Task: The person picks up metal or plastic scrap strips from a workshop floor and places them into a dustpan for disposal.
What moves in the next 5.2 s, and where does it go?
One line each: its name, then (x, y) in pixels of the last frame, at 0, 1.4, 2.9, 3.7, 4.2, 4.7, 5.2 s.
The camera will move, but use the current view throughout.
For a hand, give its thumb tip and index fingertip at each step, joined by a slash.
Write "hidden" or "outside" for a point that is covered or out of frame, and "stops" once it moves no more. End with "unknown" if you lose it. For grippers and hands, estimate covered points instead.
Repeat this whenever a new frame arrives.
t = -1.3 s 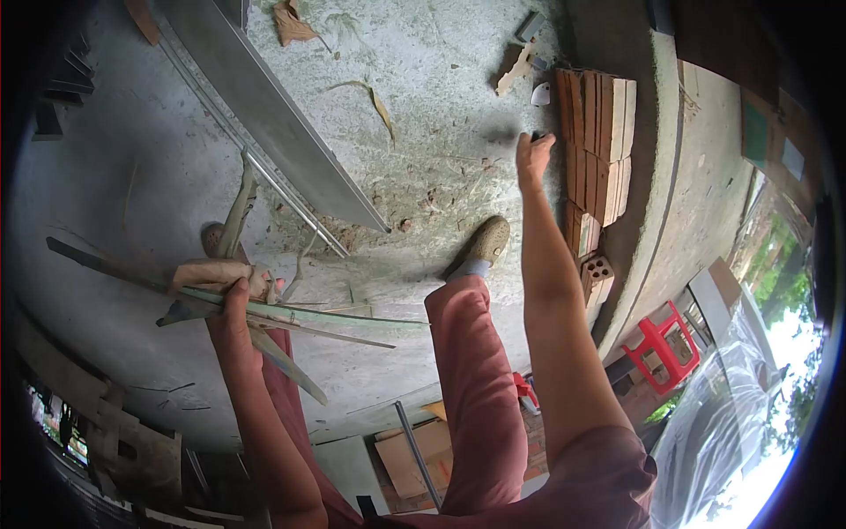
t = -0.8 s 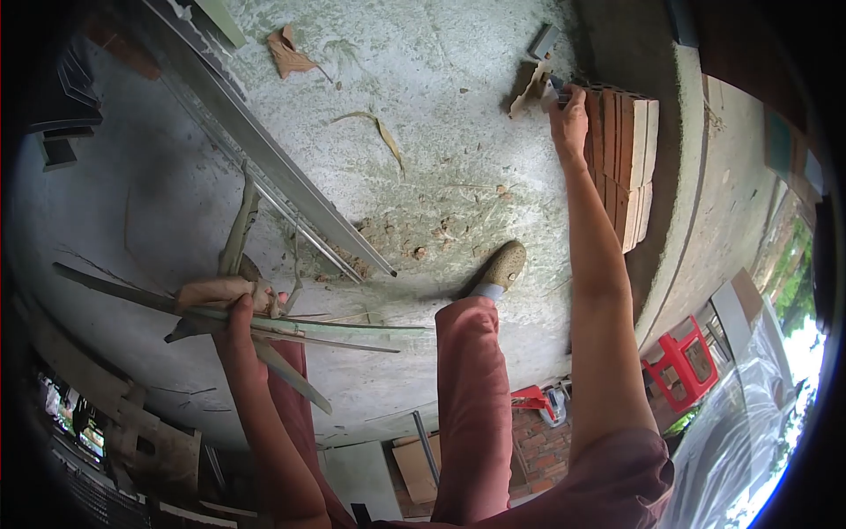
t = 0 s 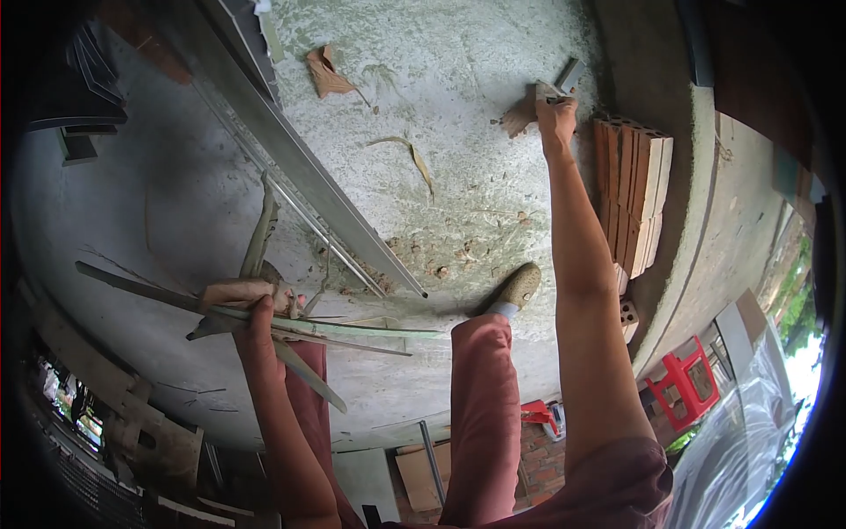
bundle of long scrap strips: (249, 315) outside outside (540, 518) (541, 474) stops
torn cardboard scrap: (524, 111) (480, 491) (441, 523) (509, 505) (523, 457) (523, 453) (524, 448)
short grey metal offcut: (568, 74) (526, 493) outside (516, 515) (523, 467) hidden hidden
small white scrap: (549, 91) (510, 489) outside (514, 513) (524, 467) hidden hidden
left hand: (267, 299)/(263, 286) outside outside (532, 515)/(532, 511) (534, 471)/(540, 464) (544, 462)/(553, 458) (551, 444)/(554, 439)
right hand: (537, 95)/(560, 99) (508, 494)/(511, 489) outside (515, 515)/(511, 511) (526, 468)/(522, 464) (531, 460)/(525, 456) (491, 454)/(483, 449)

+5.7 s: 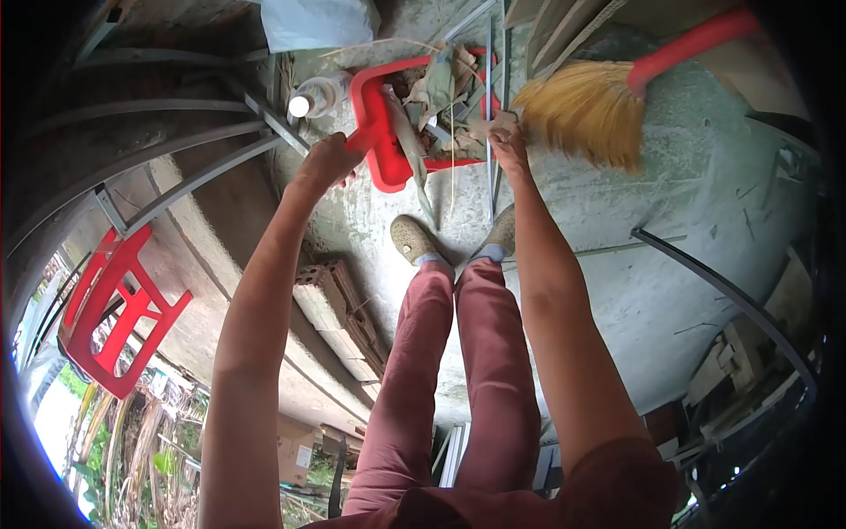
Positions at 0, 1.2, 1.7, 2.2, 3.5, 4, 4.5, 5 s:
bundle of long scrap strips: (434, 112) (514, 346) outside outside (212, 491) (146, 478) (113, 435) (96, 396)
red plastic dustpan: (420, 119) (502, 254) (494, 384) (283, 507) (224, 457) (145, 447) (109, 409) (94, 375)
torn cardboard scrap: (486, 130) (489, 289) (468, 429) (308, 521) (240, 444) (153, 429) (112, 393) (97, 356)
left hand: (363, 150)/(348, 156) (399, 406)/(402, 392) outside outside (230, 506)/(231, 500) (153, 486)/(152, 482) (115, 440)/(115, 436) (99, 405)/(97, 397)
right hand: (489, 132)/(504, 121) (532, 321)/(557, 292) outside unknown

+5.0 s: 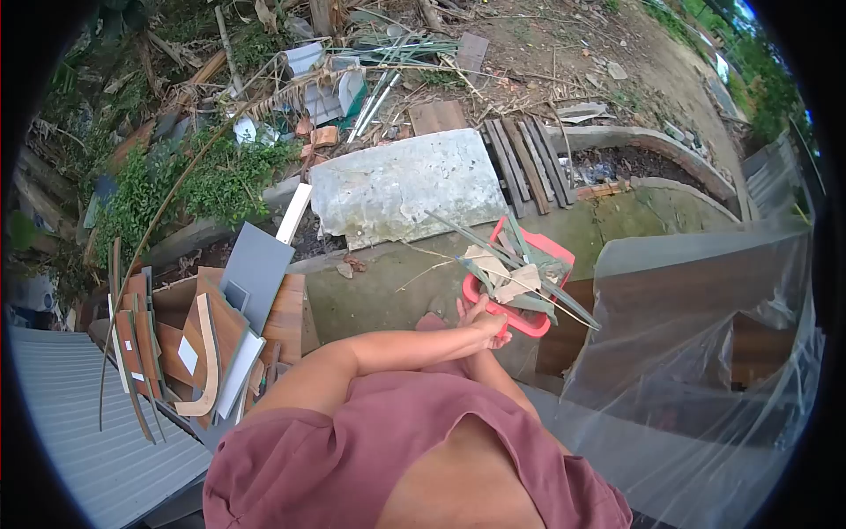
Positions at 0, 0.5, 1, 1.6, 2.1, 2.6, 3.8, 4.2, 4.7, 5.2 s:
bundle of long scrap strips: (505, 268) (496, 126) (478, 47) (421, 23) (380, 17) hidden hidden hidden hidden hidden
red plastic dustpan: (520, 275) (507, 124) (487, 44) (433, 19) outside (375, 17) (464, 171) (491, 252) (457, 389) (414, 515)
torn cardboard scrap: (520, 282) (522, 162) (514, 84) (447, 49) (346, 36) (346, 36) hidden hidden hidden hidden
left hand: (489, 292)/(499, 310) (427, 102)/(431, 119) (311, 115)/(311, 121) (359, 126)/(364, 133) (414, 66)/(414, 79) (441, 64)/(445, 73) (442, 120)/(462, 148) (483, 249)/(484, 255) (470, 386)/(473, 388) (429, 520)/(432, 519)
right hand: (479, 281)/(476, 279) (495, 143)/(493, 144) (482, 55)/(483, 60) (431, 20)/(435, 25) outside (379, 11)/(381, 14) (449, 151)/(447, 161) (457, 232)/(454, 251) (307, 407)/(312, 406) (284, 469)/(286, 463)

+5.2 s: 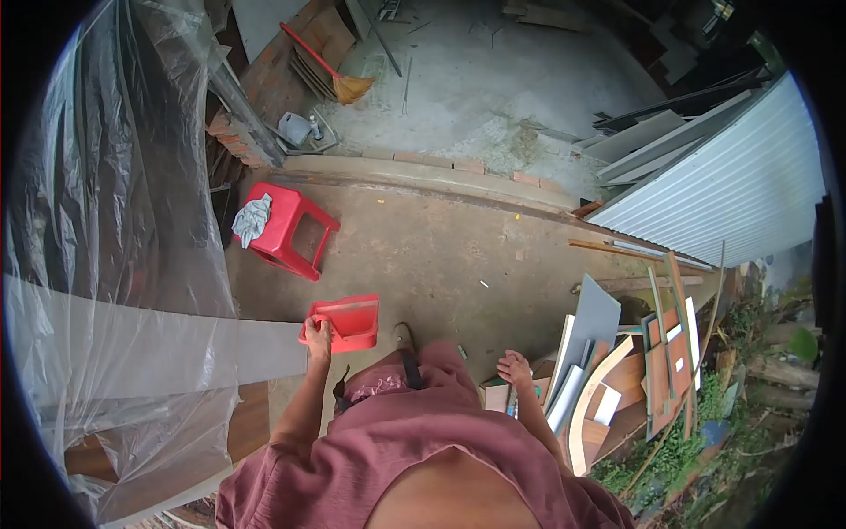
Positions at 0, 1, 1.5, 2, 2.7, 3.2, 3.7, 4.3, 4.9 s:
red plastic dustpan: (344, 324) (423, 116) (425, 82) (437, 44) (472, 32) (514, 0) (533, 11) (553, 16) (569, 23)
left hand: (325, 320)/(322, 318) (401, 114)/(393, 111) (405, 76)/(399, 73) (423, 40)/(417, 38) (460, 27)/(456, 28) (516, 2)/(511, 2) outside/(521, 0) outside/(490, 1) (521, 0)/(519, 2)
right hand: (508, 354)/(506, 352) (559, 146)/(556, 152) (553, 113)/(552, 119) (540, 107)/(538, 110) (534, 38)/(532, 42) (518, 4)/(512, 8) (530, 11)/(527, 12) (557, 17)/(557, 17) (574, 23)/(575, 25)

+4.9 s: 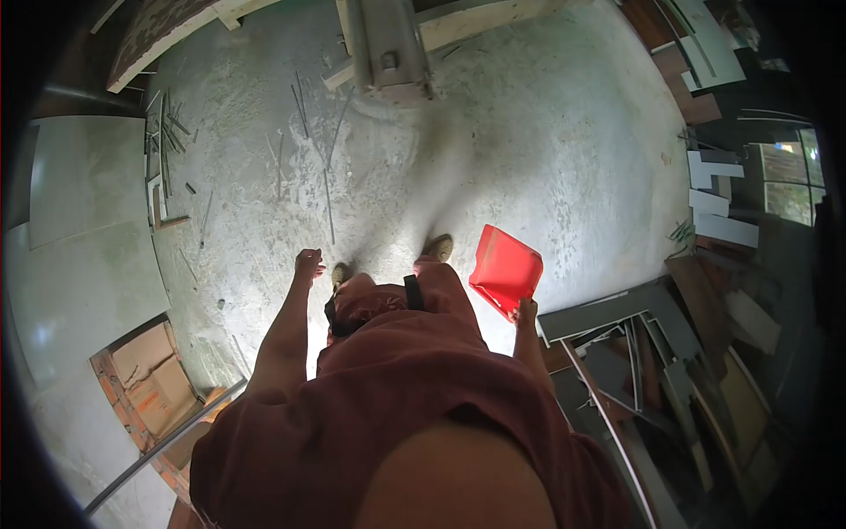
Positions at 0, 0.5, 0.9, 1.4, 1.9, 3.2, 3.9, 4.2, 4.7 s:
red plastic dustpan: (506, 271) (542, 185) (561, 93) (552, 50) (516, 35) (467, 57) (415, 97) (439, 98) (471, 77)
left hand: (321, 249)/(318, 251) (391, 242)/(387, 246) (419, 188)/(418, 194) (449, 168)/(448, 174) (509, 169)/(499, 170) (504, 177)/(498, 180) (484, 178)/(475, 181) (461, 191)/(451, 192) (461, 203)/(453, 202)
right hand: (520, 296)/(520, 295) (563, 202)/(561, 202) (582, 122)/(590, 117) (560, 73)/(566, 68) (517, 58)/(525, 51) (474, 82)/(481, 71) (412, 113)/(413, 105) (442, 109)/(445, 108) (472, 97)/(476, 93)

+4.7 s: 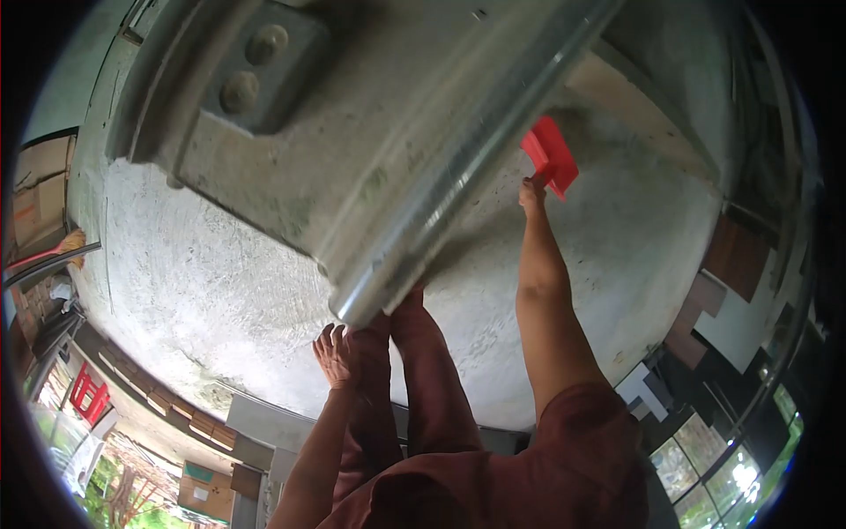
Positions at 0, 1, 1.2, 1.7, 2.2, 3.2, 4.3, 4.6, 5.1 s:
red plastic dustpan: (551, 155) (517, 170) (520, 152) (453, 159) (298, 146) (353, 182) (394, 168) stops
short dark strip: hidden (467, 135) (467, 135) (418, 152) (389, 151) (345, 149) (345, 149) (337, 151) (308, 139)
left hand: (350, 337)/(341, 325) (240, 354)/(230, 346) (266, 346)/(255, 340) (253, 349)/(239, 341) (184, 340)/(176, 333) (121, 136)/(127, 129) (198, 107)/(197, 98) (197, 105)/(197, 98) (197, 98)/(199, 92)
right hand: (524, 177)/(534, 176) (500, 189)/(501, 192) (505, 168)/(506, 169) (441, 162)/(439, 168) (297, 177)/(295, 180) (350, 222)/(342, 216) (328, 152)/(339, 145) (329, 146)/(334, 144) (280, 126)/(288, 136)

